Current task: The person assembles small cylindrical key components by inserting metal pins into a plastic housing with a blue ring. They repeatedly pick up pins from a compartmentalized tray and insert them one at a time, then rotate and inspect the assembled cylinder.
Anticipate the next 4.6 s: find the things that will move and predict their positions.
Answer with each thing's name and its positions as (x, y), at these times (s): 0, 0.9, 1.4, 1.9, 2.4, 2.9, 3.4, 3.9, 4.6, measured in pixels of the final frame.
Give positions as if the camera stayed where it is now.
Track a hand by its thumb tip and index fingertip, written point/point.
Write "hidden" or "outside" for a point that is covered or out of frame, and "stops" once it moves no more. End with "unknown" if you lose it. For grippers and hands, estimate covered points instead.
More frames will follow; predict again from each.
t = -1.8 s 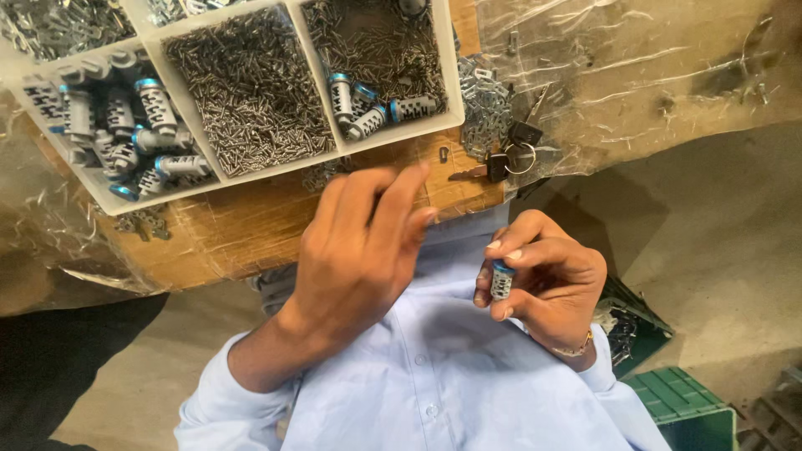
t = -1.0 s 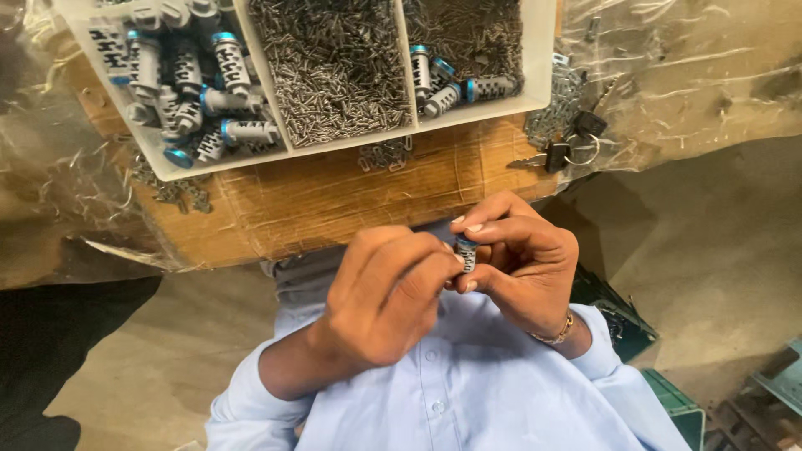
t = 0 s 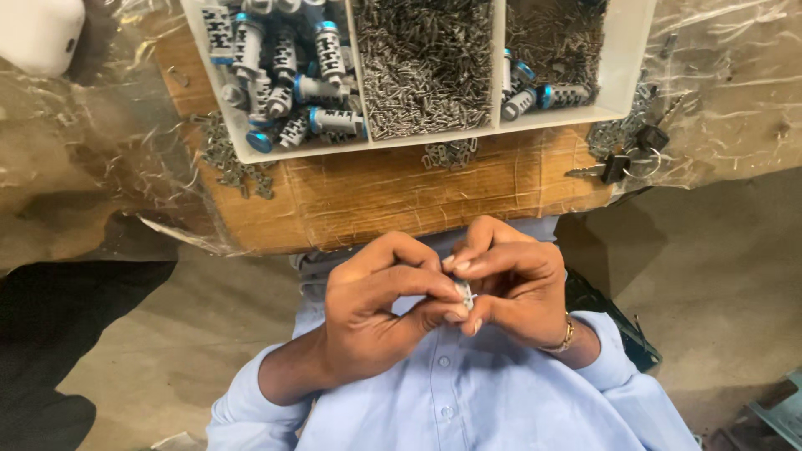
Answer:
grey lock cylinder with blue ring: (461, 292) (468, 283) (498, 276) (494, 262) (521, 275) (486, 266) (499, 270) (552, 288) (521, 261)
black-headed keys on a ring: (633, 154) (633, 154) (633, 154) (633, 154) (633, 154) (633, 154) (633, 154) (633, 154) (421, 250)
left hand: (457, 311)/(448, 288) (434, 316)/(471, 298) (419, 241)/(427, 226) (462, 287)/(497, 261) (474, 269)/(479, 248) (448, 302)/(445, 290) (455, 288)/(484, 275) (509, 312)/(545, 301) (445, 252)/(435, 237)
right hand: (467, 320)/(463, 270) (469, 303)/(468, 268) (494, 298)/(500, 253) (482, 290)/(492, 240) (523, 299)/(522, 253) (482, 288)/(489, 247) (483, 293)/(492, 253) (517, 318)/(521, 278) (525, 268)/(512, 242)

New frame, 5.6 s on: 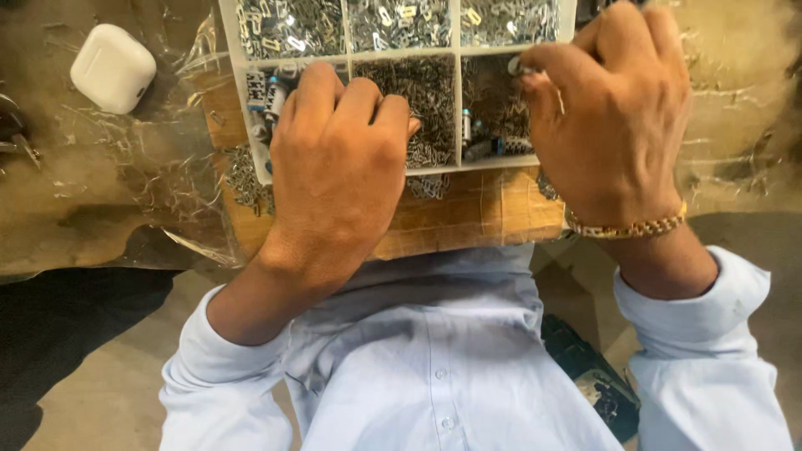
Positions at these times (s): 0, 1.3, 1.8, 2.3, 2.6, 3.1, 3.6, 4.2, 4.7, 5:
grey lock cylinder with blue ring: (521, 69) (450, 93) (451, 101) (453, 101) (451, 107) (461, 73) (451, 94) (458, 82) (443, 99) (467, 59)
left hand: (415, 121)/(394, 116) (404, 120)/(402, 94) (430, 114)/(422, 100) (427, 115)/(417, 97) (428, 123)/(413, 113) (427, 98)/(414, 79) (438, 110)/(422, 96) (430, 116)/(421, 107) (439, 109)/(421, 90) (420, 114)/(404, 98)
right hand: (546, 97)/(540, 79) (446, 125)/(457, 78) (445, 130)/(468, 79) (448, 132)/(471, 91) (443, 136)/(470, 101) (452, 103)/(476, 49) (447, 123)/(466, 89) (453, 106)/(477, 56) (448, 122)/(461, 87) (449, 95)/(480, 28)

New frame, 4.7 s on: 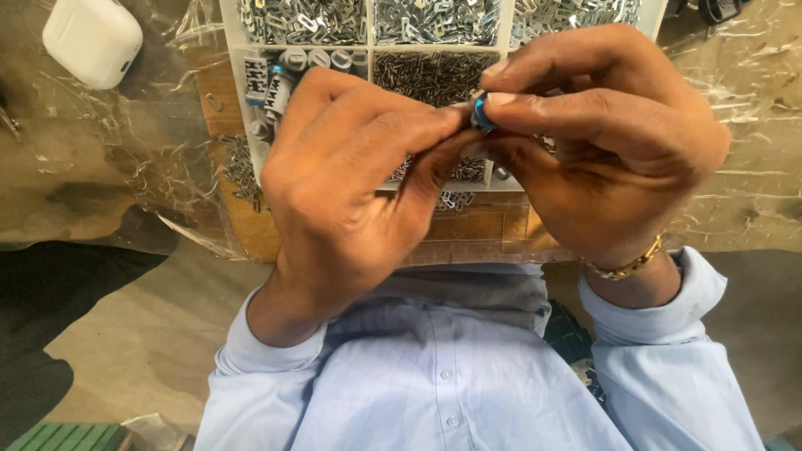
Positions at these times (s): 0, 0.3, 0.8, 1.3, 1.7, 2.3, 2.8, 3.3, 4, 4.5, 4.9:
grey lock cylinder with blue ring: (481, 114) (518, 70) (498, 113) (511, 83) (496, 101) (510, 79) (502, 103) (502, 89) (497, 107) (521, 70) (502, 103)
left hand: (474, 124)/(455, 102) (449, 117)/(433, 100) (470, 120)/(444, 116) (458, 124)/(439, 114) (465, 132)/(456, 120) (449, 123)/(442, 92) (467, 121)/(444, 120) (459, 103)/(444, 91) (471, 123)/(449, 123) (480, 111)/(456, 98) (480, 127)/(454, 122)
right hand: (482, 131)/(503, 95) (488, 103)/(539, 25) (479, 140)/(521, 94) (486, 117)/(540, 49) (484, 126)/(522, 89) (492, 113)/(537, 50) (486, 129)/(531, 74) (486, 119)/(529, 59) (477, 133)/(520, 93) (498, 106)/(558, 39) (481, 117)/(535, 70)

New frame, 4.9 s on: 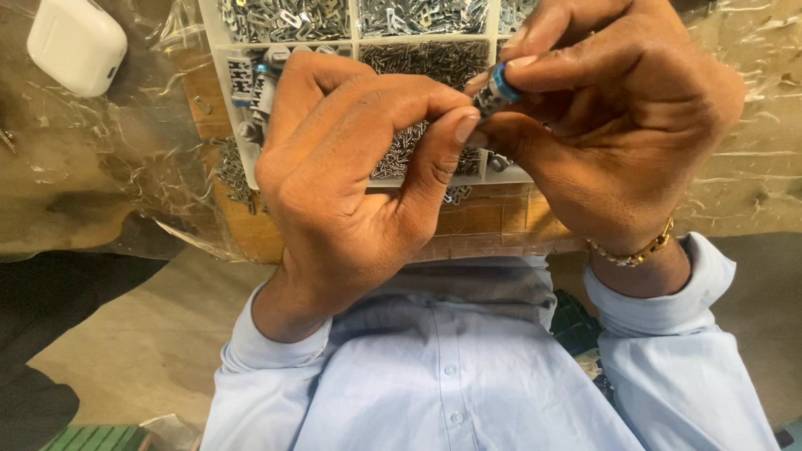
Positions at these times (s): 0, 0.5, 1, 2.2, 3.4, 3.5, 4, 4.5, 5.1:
grey lock cylinder with blue ring: (494, 93) (474, 112) (492, 97) (504, 70) (528, 284) (531, 272) (679, 314) (641, 199) (688, 172)
black-headed keys on a ring: hidden hidden hidden hidden hidden (657, 181) (617, 291) (593, 224) (617, 208)
left hand: (470, 119)/(443, 114) (459, 136)/(434, 123) (446, 127)/(426, 117) (430, 99)/(435, 71) outside (668, 197)/(745, 191) (618, 295)/(636, 277) (551, 232)/(573, 211) (515, 253)/(504, 218)
right hand: (473, 108)/(525, 57) (462, 125)/(497, 90) (481, 115)/(530, 63) (485, 99)/(536, 24) (525, 297)/(543, 276) (523, 290)/(542, 267) (646, 332)/(699, 310) (617, 219)/(665, 196) (661, 195)/(716, 166)

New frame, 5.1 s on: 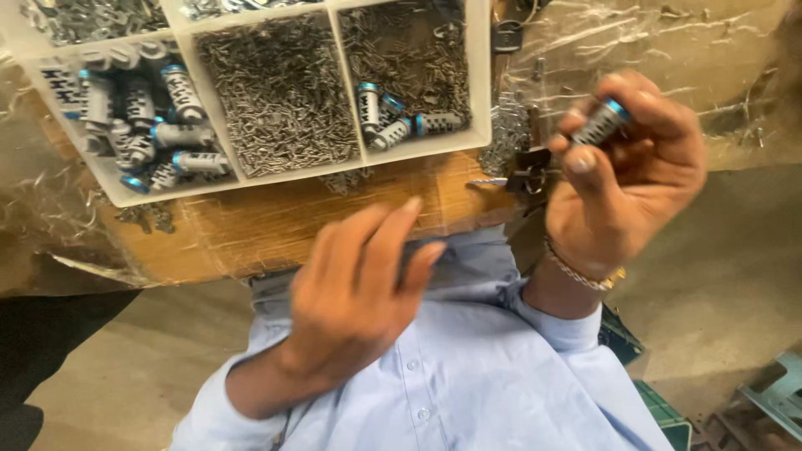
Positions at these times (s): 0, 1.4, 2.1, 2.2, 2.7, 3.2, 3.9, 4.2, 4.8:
grey lock cylinder with blue ring: (599, 124) (396, 283) (411, 302) (421, 303) (503, 285) (493, 279) (451, 277) (423, 270) (362, 331)
left hand: (435, 233)/(411, 199) (255, 273)/(253, 261) (410, 307)/(391, 283) (419, 308)/(407, 275) (446, 228)/(462, 192) (445, 212)/(478, 159) (365, 267)/(367, 251) (391, 292)/(396, 277) (326, 325)/(316, 313)
right hand: (576, 151)/(625, 113) (392, 302)/(400, 264) (414, 331)/(413, 288) (427, 328)/(429, 285) (493, 310)/(511, 263) (481, 308)/(500, 265) (441, 301)/(457, 255) (416, 296)/(426, 250) (369, 337)/(352, 304)

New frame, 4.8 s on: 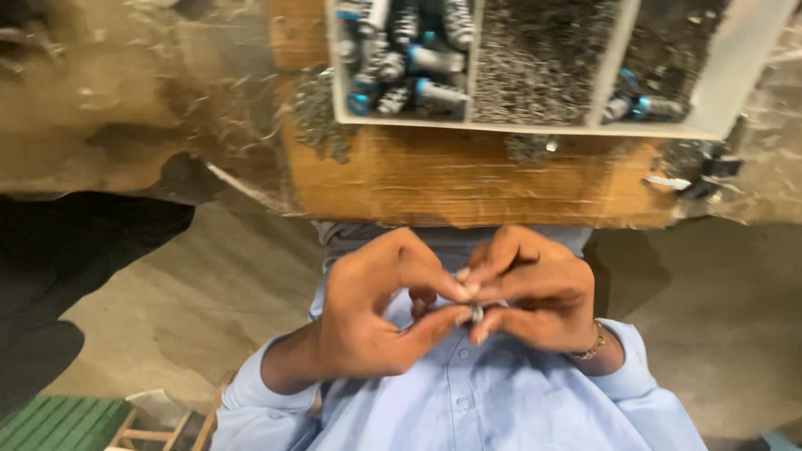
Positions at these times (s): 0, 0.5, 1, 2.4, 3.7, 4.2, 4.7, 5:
grey lock cylinder with blue ring: (474, 306) (509, 269) (524, 269) (617, 304) (480, 316) (510, 265) (498, 271) (533, 296)
left hand: (453, 290)/(465, 275) (368, 229)/(389, 203) (345, 175)/(339, 168) (617, 215)/(647, 157) (494, 334)/(490, 298) (392, 209)/(384, 208) (487, 302)/(510, 290) (518, 290)/(526, 260)
right hand: (475, 314)/(473, 277) (504, 292)/(516, 245) (515, 292)/(532, 249) (607, 325)/(625, 280) (490, 328)/(490, 294) (504, 286)/(516, 242) (503, 298)/(502, 261) (534, 319)/(537, 269)

